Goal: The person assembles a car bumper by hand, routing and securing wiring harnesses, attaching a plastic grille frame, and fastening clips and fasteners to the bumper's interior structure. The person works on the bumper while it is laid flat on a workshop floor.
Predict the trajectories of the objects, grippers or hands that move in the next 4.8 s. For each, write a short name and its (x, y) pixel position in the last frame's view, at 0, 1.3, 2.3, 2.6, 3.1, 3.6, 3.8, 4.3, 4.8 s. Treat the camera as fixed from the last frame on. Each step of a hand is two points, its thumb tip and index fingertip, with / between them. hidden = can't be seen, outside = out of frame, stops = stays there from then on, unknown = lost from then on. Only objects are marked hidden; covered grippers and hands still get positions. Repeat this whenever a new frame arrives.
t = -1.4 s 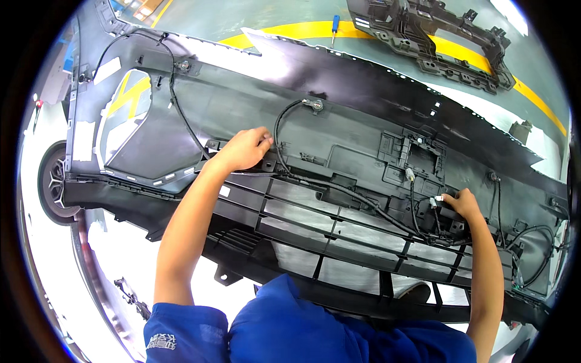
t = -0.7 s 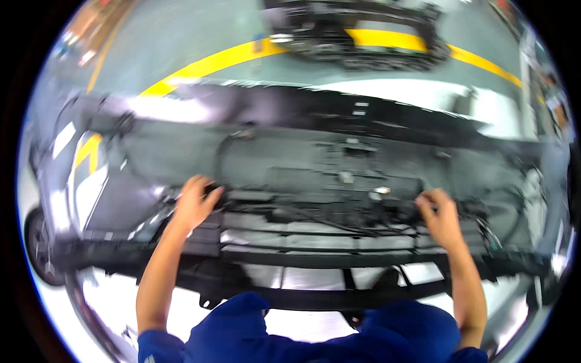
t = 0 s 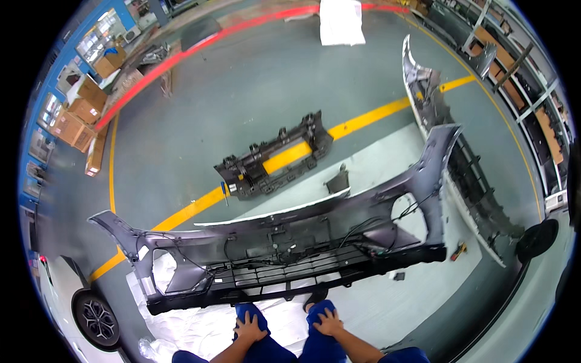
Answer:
left hand: (268, 330)/(256, 314) (291, 174)/(289, 172) (306, 115)/(301, 123) (309, 102)/(306, 111) (306, 98)/(310, 104) (270, 66)/(273, 72) (285, 87)/(291, 91) (261, 88)/(267, 90) (281, 125)/(278, 122)
right hand: (314, 324)/(319, 314) (357, 199)/(364, 211) (366, 131)/(369, 141) (386, 112)/(388, 119) (363, 54)/(365, 60) (287, 37)/(286, 36) (245, 70)/(245, 70) (249, 143)/(247, 142) (247, 146)/(248, 146)

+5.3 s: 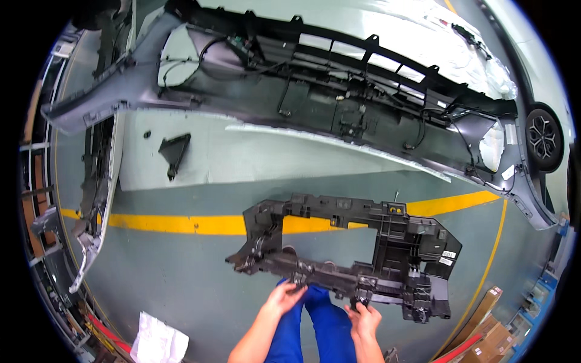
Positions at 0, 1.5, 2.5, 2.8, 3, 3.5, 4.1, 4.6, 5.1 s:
black plastic grille frame: (343, 254) (358, 137) (331, 111) (335, 120) (344, 118) (344, 118) (339, 116) (351, 124) (350, 128)
black wiring harness with connectors: (350, 79) (350, 79) (350, 79) (357, 81) (362, 78) (365, 61) (371, 58) (369, 59) (376, 67)
left hand: (294, 286)/(297, 279) (339, 156)/(342, 157) (353, 150)/(354, 138) (350, 147)/(355, 138) (355, 138)/(357, 132) (343, 135)/(350, 128) (337, 139)/(343, 132) (330, 142)/(335, 135) (327, 149)/(331, 141)
right hand: (359, 304)/(357, 304) (411, 172)/(404, 181) (346, 92)/(365, 91) (355, 88)/(362, 88) (364, 88)/(364, 91) (369, 67)/(369, 71) (381, 65)/(379, 63) (380, 71)/(380, 62) (387, 79)/(387, 71)

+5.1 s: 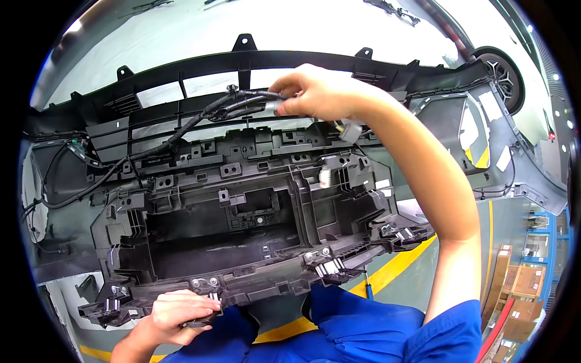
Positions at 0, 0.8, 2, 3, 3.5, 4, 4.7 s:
black plastic grille frame: (250, 231) (224, 244) (254, 105) (258, 103) (265, 91) (265, 114) (265, 114)
black wiring harness with connectors: (250, 94) (235, 87) (235, 87) (235, 87) (235, 87) (239, 85) (230, 87)
left hand: (213, 325)/(210, 312) (129, 351)/(112, 329) (141, 179)/(144, 166) (199, 181)/(226, 158) (235, 177)/(257, 140) (301, 223)/(314, 208) (362, 209)/(361, 198)
right hand: (277, 113)/(276, 92) (392, 190)/(380, 179) (372, 61)/(375, 55) (383, 158)/(380, 153) (374, 155)/(372, 146) (375, 204)/(376, 197) (373, 205)/(368, 197)

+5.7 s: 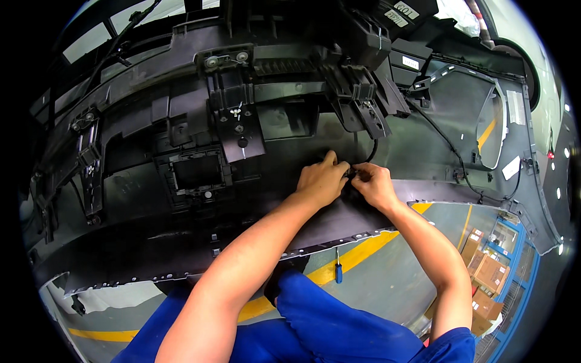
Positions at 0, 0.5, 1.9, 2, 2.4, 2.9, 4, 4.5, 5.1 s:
black wiring harness with connectors: (123, 34) (121, 37) (147, 17) (153, 13) (159, 5) hidden (169, 14) (158, 22) (160, 20)
left hand: (344, 179)/(345, 167) (344, 180)/(345, 169) (349, 176)/(348, 168) (350, 175)/(349, 169) (348, 177)/(348, 170) (354, 176)/(357, 164) (100, 218)/(96, 214) (100, 222)/(99, 215) (103, 219)/(99, 219)
right hand: (356, 178)/(355, 165) (359, 172)/(354, 167) (358, 175)/(352, 176) (357, 170)/(350, 173) (354, 170)/(350, 174) (362, 168)/(357, 171) (106, 223)/(99, 206) (101, 219)/(95, 212) (103, 218)/(95, 213)

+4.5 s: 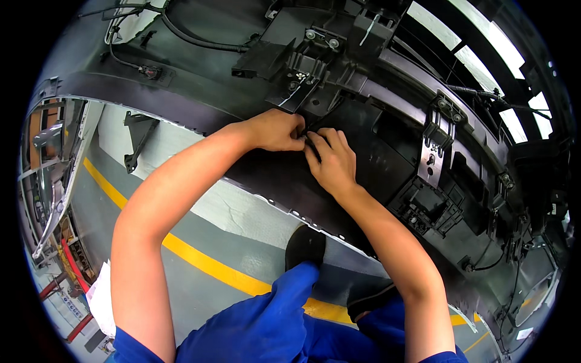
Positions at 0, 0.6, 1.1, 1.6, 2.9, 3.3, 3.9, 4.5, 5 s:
left hand: (301, 145)/(296, 135) (305, 145)/(294, 139) (304, 142)/(297, 140) (307, 141)/(298, 142) (305, 141)/(300, 137) (308, 136)/(299, 134) stops

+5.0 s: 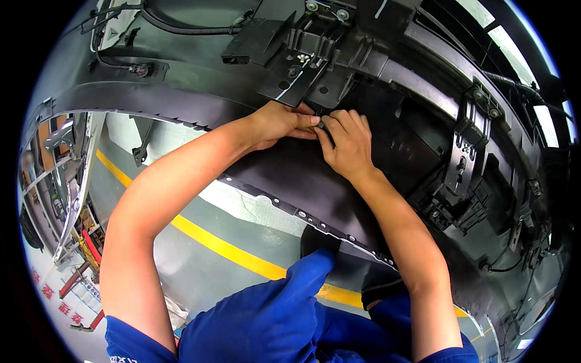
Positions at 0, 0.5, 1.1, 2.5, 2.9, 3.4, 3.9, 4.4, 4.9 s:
black plastic grille frame: (458, 71) (458, 71) (458, 71) (458, 71) (458, 71) (503, 79) (510, 70) (508, 206) (440, 210)
black wiring harness with connectors: (517, 86) (517, 85) (514, 84) (513, 84) (540, 96) (550, 107) stops
left hand: (318, 118)/(318, 116) (313, 131)/(310, 125) (312, 133)/(303, 118) (309, 116)/(307, 124) (298, 127)/(294, 118) (433, 114)/(425, 121) (467, 175)/(477, 157) (371, 334)/(406, 309) (321, 332)/(354, 311)
right hand: (321, 129)/(324, 119) (320, 132)/(324, 120) (320, 132)/(325, 119) (315, 130)/(317, 115) (335, 160)/(338, 140) (496, 207)/(530, 153) (502, 203)/(537, 140) (438, 345)/(493, 300) unknown

